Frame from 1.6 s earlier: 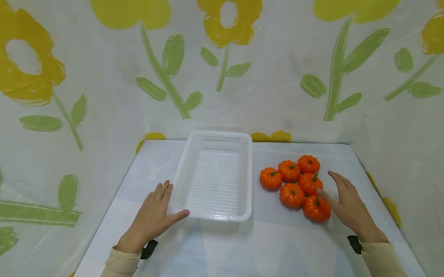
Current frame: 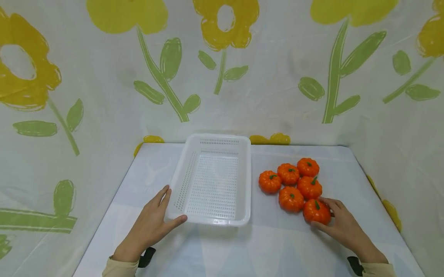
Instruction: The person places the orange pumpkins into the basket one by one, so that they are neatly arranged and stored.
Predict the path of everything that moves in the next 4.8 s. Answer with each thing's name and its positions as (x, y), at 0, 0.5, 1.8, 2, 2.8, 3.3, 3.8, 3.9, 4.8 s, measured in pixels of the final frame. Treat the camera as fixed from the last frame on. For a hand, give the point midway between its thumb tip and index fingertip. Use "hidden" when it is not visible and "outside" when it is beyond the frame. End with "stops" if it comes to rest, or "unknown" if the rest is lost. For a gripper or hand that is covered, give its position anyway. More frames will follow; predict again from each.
small orange pumpkin: (317, 212) (323, 210) (254, 179) (242, 175) (202, 179) (195, 198) stops
right hand: (314, 212) (321, 210) (252, 180) (240, 177) (199, 181) (192, 200) (191, 200) (190, 199) (204, 186)

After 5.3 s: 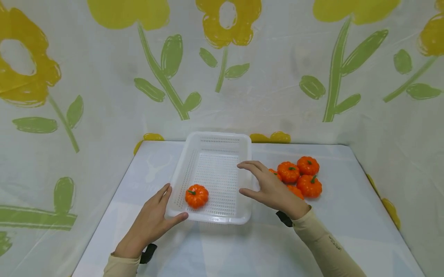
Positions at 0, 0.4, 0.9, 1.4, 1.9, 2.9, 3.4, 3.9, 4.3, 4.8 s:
small orange pumpkin: (295, 193) (295, 193) (295, 193) (290, 196) (286, 195) (284, 197) (289, 198) (286, 191) (280, 187) (267, 181)
right hand: (237, 180) (267, 181) (291, 189) (290, 195) (288, 199) (287, 200) (291, 199) (288, 193) (282, 190) (268, 185)

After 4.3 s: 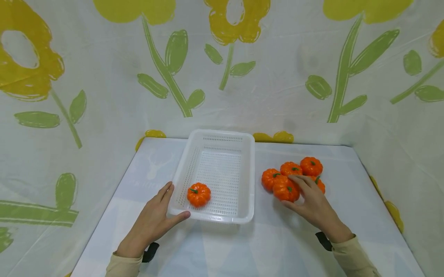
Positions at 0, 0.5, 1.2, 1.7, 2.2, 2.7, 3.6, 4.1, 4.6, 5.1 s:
small orange pumpkin: (286, 189) (273, 182) (249, 175) (236, 180) (225, 189) (223, 197) stops
right hand: (285, 191) (271, 186) (247, 177) (232, 182) (223, 192) (219, 199) (218, 202) (217, 197) (237, 178) (268, 172)

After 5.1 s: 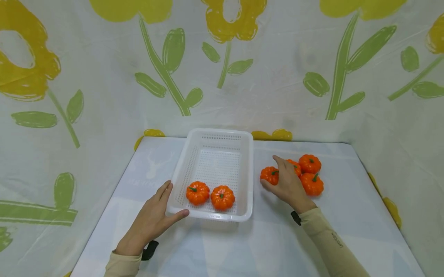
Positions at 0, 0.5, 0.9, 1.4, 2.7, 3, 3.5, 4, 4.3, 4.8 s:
small orange pumpkin: (270, 177) (270, 177) (270, 176) (267, 177) (265, 175) (267, 171) (267, 159) (260, 156) (253, 154) (229, 146)
right hand: (267, 170) (270, 174) (268, 176) (265, 177) (263, 175) (264, 171) (264, 160) (257, 155) (249, 153) (225, 146)

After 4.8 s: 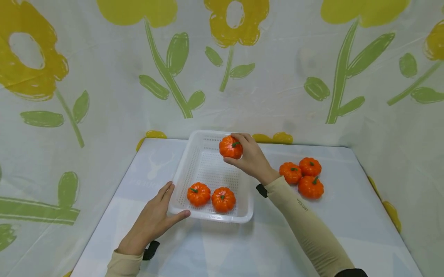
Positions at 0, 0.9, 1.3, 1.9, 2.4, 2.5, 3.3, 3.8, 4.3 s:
small orange pumpkin: (231, 148) (205, 158) (206, 162) (205, 171) stops
right hand: (226, 147) (200, 158) (202, 163) (200, 171) (200, 172) (200, 172) (200, 171) (203, 160) (229, 154)

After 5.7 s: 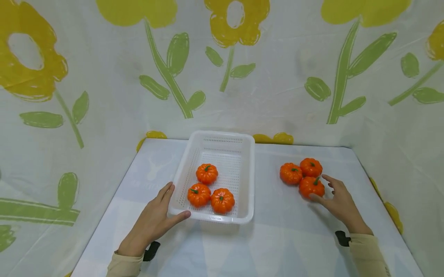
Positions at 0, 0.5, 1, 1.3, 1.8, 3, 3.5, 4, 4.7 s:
small orange pumpkin: (312, 188) (312, 188) (313, 189) (315, 189) (315, 182) (295, 167) (277, 161) (251, 155) (229, 165)
right hand: (316, 186) (312, 189) (313, 190) (316, 188) (317, 182) (295, 167) (276, 161) (249, 156) (225, 167)

